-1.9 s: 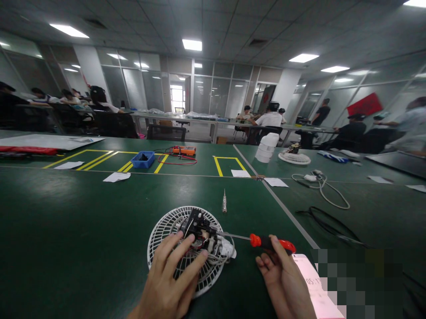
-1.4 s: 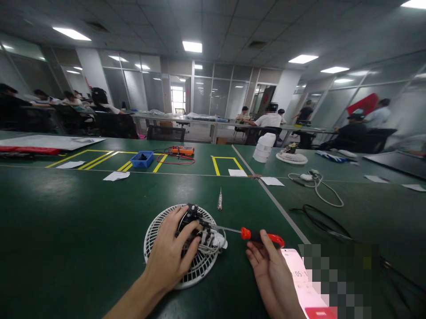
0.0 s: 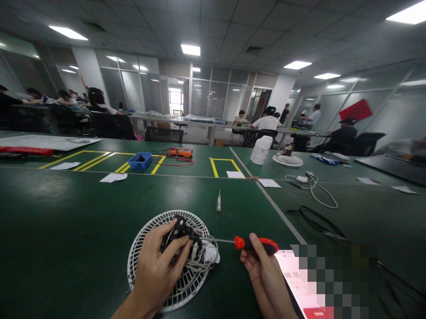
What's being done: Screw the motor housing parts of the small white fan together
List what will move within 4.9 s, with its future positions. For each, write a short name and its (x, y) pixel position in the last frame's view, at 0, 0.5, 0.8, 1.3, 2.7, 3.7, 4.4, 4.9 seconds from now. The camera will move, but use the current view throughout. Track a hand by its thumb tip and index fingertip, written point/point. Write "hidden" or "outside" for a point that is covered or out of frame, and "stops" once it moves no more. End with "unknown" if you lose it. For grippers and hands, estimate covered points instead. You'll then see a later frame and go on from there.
left hand: (185, 241)/(188, 237) (183, 242)/(187, 236) (184, 241)/(180, 224) (184, 240)/(186, 222) (184, 240)/(180, 211) (186, 238)/(172, 207) (200, 300)/(208, 307) unknown
right hand: (250, 233)/(254, 242) (251, 235)/(255, 237) (249, 234)/(256, 243) (249, 235)/(254, 245) (251, 237)/(256, 235) (251, 237)/(255, 229) (249, 236)/(251, 237) (249, 238)/(255, 234)

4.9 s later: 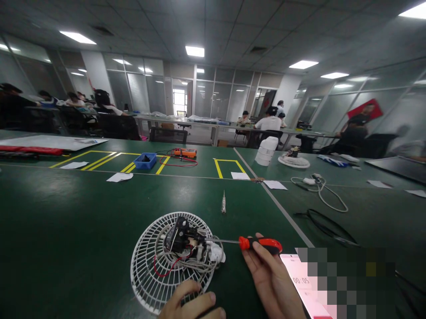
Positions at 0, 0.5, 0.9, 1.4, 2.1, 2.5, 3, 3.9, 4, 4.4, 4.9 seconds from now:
white fan grille with exposed motor: (174, 260) (174, 259) (175, 258) (174, 257) (180, 254) stops
right hand: (254, 240)/(261, 236) (256, 239)/(262, 234) (259, 238)/(263, 229) (259, 238)/(262, 229) (261, 235)/(263, 231) stops

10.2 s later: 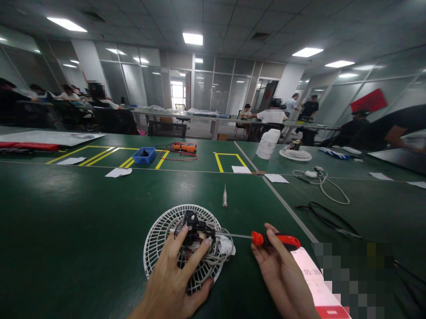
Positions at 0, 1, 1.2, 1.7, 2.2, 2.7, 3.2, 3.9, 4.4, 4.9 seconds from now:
red and black screwdriver: (264, 239) (263, 239) (263, 238) (263, 237) (262, 237) (260, 239) (263, 241) (263, 240) (265, 241) (267, 260)
left hand: (204, 271)/(206, 242) (204, 271)/(206, 242) (204, 271)/(207, 242) (204, 271)/(206, 241) (204, 271)/(205, 240) (202, 270)/(205, 240) (201, 269)/(207, 242) (203, 269)/(204, 240) (201, 268)/(203, 240) (194, 251)/(176, 219)
right hand: (267, 228)/(270, 224) (267, 228)/(270, 225) (264, 229)/(269, 224) (265, 237)/(271, 226) (267, 236)/(271, 224) (261, 232)/(269, 234) (263, 229)/(272, 238) (263, 228)/(272, 237) (265, 226)/(272, 237) (255, 238)/(260, 239)

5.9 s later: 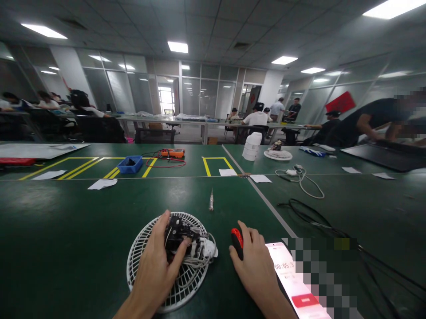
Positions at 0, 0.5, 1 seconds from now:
white fan grille with exposed motor: (170, 258) (170, 254) (170, 247)
right hand: (236, 244)/(238, 222) (228, 253)/(227, 228) (219, 272)/(209, 249)

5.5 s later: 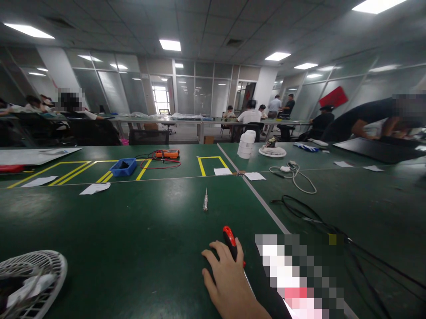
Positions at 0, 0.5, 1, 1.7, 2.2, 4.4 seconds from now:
right hand: (204, 266)/(199, 255) (204, 267)/(199, 255) (205, 267)/(199, 257) (205, 266)/(201, 256) (193, 272)/(190, 253) (193, 276)/(182, 268)

